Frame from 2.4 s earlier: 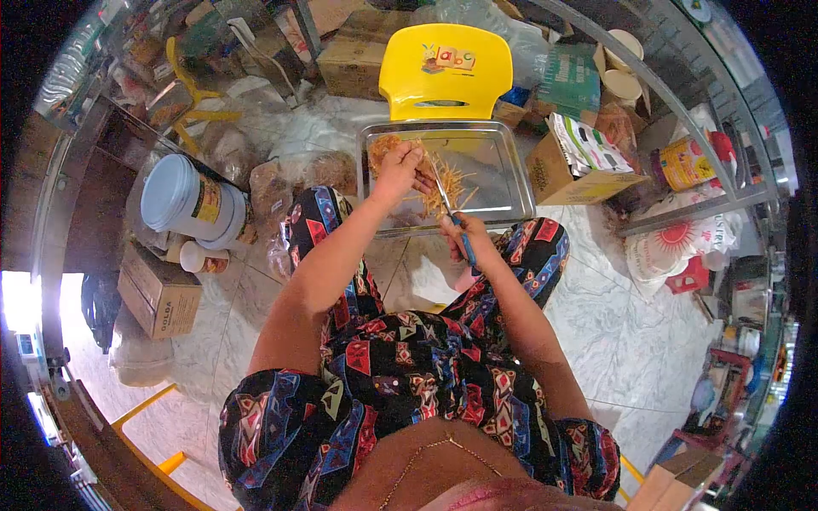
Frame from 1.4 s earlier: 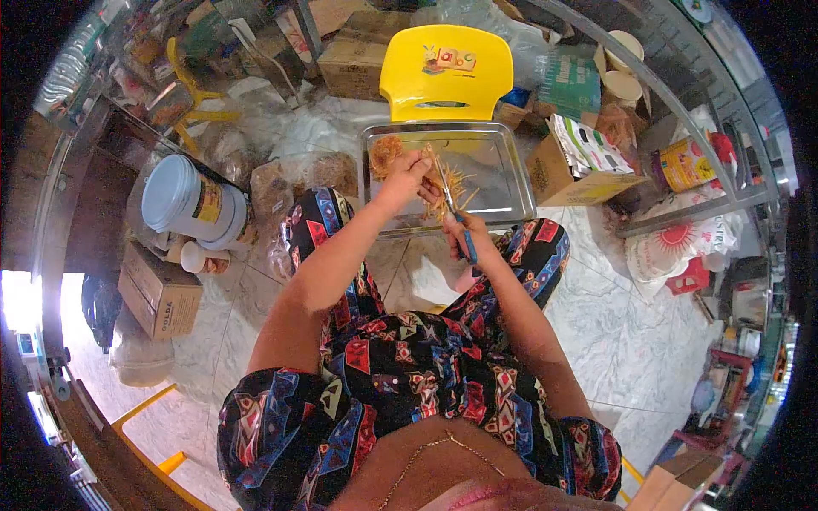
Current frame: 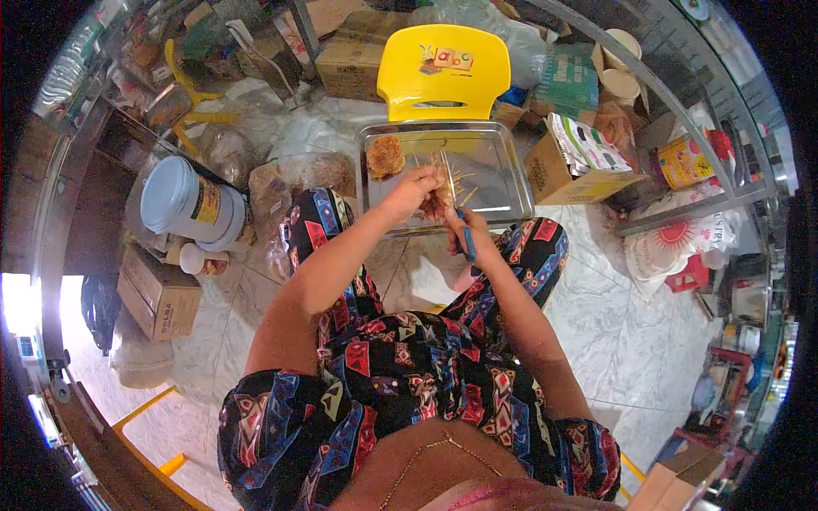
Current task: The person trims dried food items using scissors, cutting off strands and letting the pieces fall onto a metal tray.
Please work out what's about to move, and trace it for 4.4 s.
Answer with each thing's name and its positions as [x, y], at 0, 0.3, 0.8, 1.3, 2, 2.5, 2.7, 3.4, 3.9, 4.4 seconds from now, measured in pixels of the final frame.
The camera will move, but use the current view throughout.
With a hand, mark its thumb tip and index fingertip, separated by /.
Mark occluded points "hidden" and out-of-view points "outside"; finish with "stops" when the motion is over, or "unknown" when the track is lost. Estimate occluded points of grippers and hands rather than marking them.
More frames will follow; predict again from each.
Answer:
piece of orange dried food: [440, 183] [442, 182] [419, 159] [422, 163] [431, 171] [430, 170] [428, 170] [436, 181] [443, 186] [419, 159]
left hand: [440, 180]/[443, 187] [438, 176]/[442, 182] [414, 149]/[419, 153] [421, 153]/[424, 157] [429, 166]/[431, 171] [426, 164]/[430, 169] [426, 163]/[430, 170] [434, 173]/[439, 180] [441, 178]/[444, 187] [414, 147]/[419, 152]

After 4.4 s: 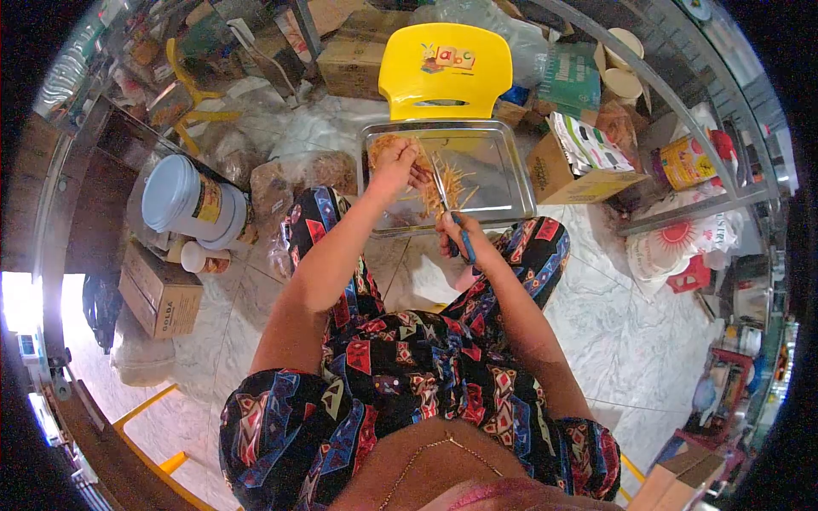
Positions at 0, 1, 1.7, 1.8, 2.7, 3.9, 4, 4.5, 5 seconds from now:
piece of orange dried food: [421, 158] [423, 162] [431, 170] [431, 170] [439, 186] [421, 160] [423, 161] [427, 168] [425, 171]
left hand: [415, 146]/[420, 150] [420, 152]/[425, 154] [429, 163]/[433, 167] [429, 162]/[432, 165] [438, 174]/[441, 182] [418, 150]/[421, 155] [419, 152]/[422, 157] [422, 156]/[424, 162] [425, 157]/[427, 162]

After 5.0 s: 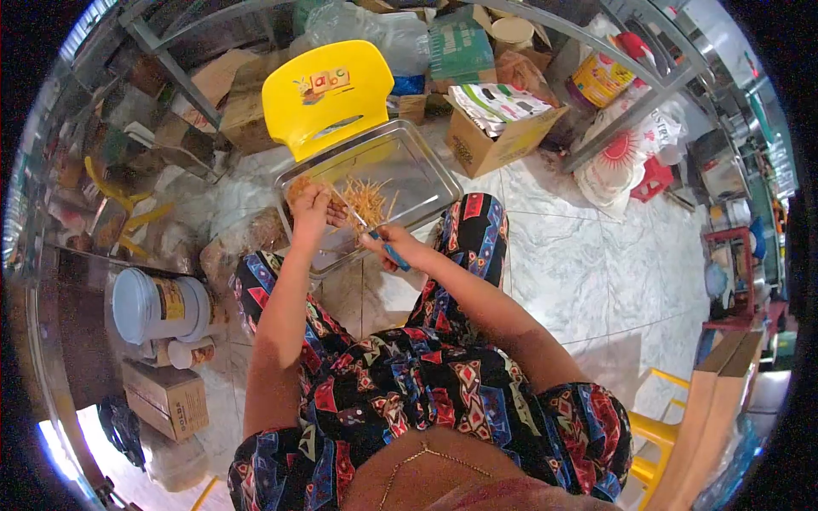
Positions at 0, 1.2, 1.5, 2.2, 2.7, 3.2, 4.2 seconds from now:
blue-handled scissors: [371, 233] [398, 235] [387, 243] [373, 225] [368, 230] stops
piece of orange dried food: [332, 202] [336, 207] [337, 214] [348, 209] [325, 196] stops
left hand: [327, 189]/[332, 193] [338, 197]/[336, 194] [338, 209]/[336, 195] [347, 202]/[353, 208] [314, 186]/[321, 191] [320, 188]/[326, 191] [321, 188]/[326, 194]
right hand: [360, 238]/[374, 250] [385, 239]/[393, 250] [374, 236]/[369, 215] [361, 224]/[370, 241] [359, 233]/[368, 247] stops

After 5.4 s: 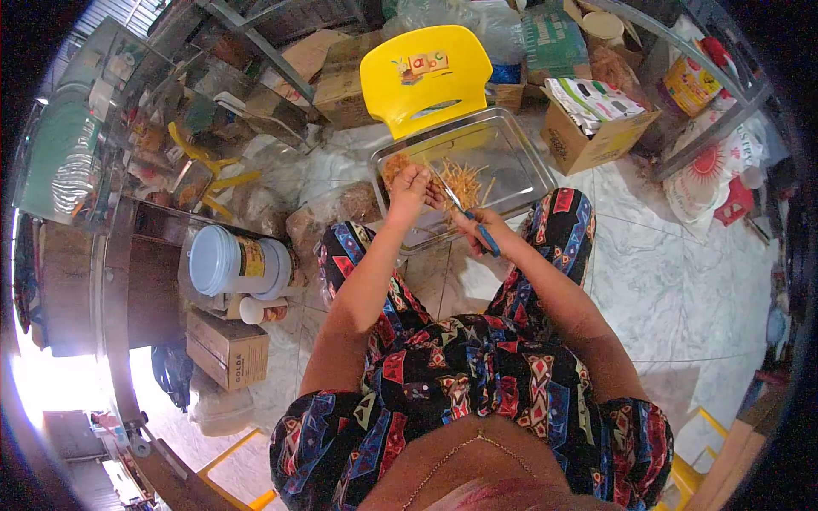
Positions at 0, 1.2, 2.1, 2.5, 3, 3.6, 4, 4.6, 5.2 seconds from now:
piece of orange dried food: [433, 188] [439, 191] [419, 170] [426, 176] [430, 180] [440, 188] [441, 188] [429, 179] [434, 184]
left hand: [426, 170]/[430, 179] [436, 180]/[440, 184] [412, 162]/[418, 168] [419, 164]/[425, 172] [422, 166]/[428, 171] [435, 175]/[440, 182] [432, 172]/[437, 178] [422, 164]/[428, 171] [427, 169]/[433, 176]

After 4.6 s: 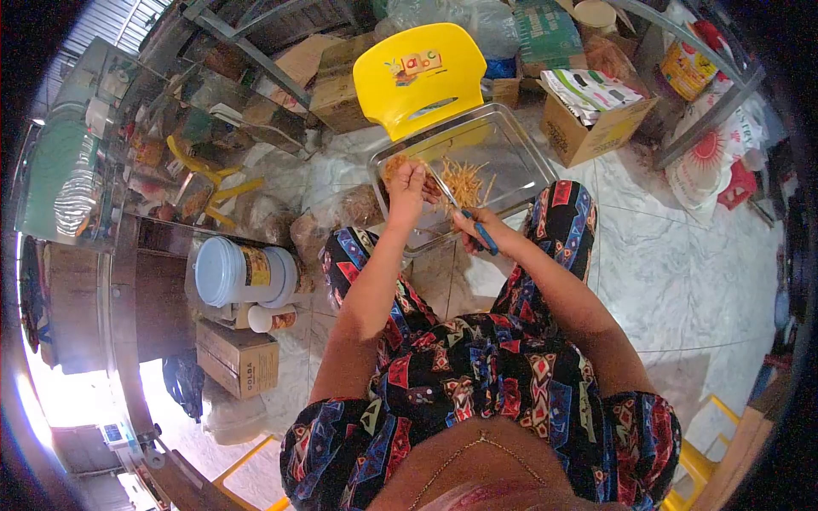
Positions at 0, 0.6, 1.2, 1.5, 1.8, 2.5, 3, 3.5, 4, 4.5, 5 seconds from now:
piece of orange dried food: [428, 180] [433, 185] [442, 194] [443, 193] [440, 190] [447, 195] [428, 179] [437, 186] [437, 186] [439, 188] [446, 195]
left hand: [421, 166]/[426, 172] [426, 170]/[433, 177] [439, 179]/[441, 186] [436, 178]/[441, 185] [434, 176]/[437, 183] [442, 180]/[445, 188] [420, 167]/[425, 174] [432, 173]/[436, 178] [431, 173]/[435, 180] [431, 174]/[435, 181] [440, 180]/[442, 186]

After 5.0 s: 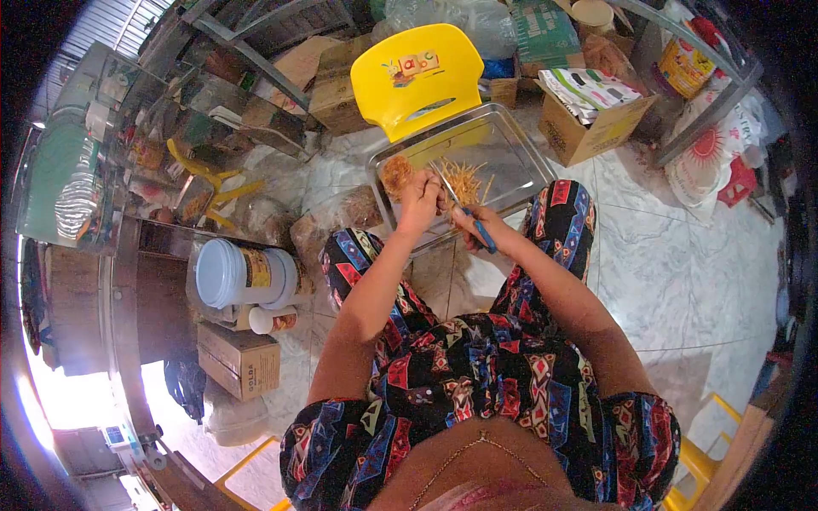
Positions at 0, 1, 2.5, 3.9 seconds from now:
blue-handled scissors: [464, 210] [465, 207] [366, 210] [478, 156]
left hand: [436, 180]/[438, 186] [441, 183]/[443, 189] [361, 200]/[366, 195] [400, 163]/[390, 154]
right hand: [453, 213]/[463, 230] [454, 210]/[462, 226] [376, 213]/[369, 199] [469, 161]/[475, 167]

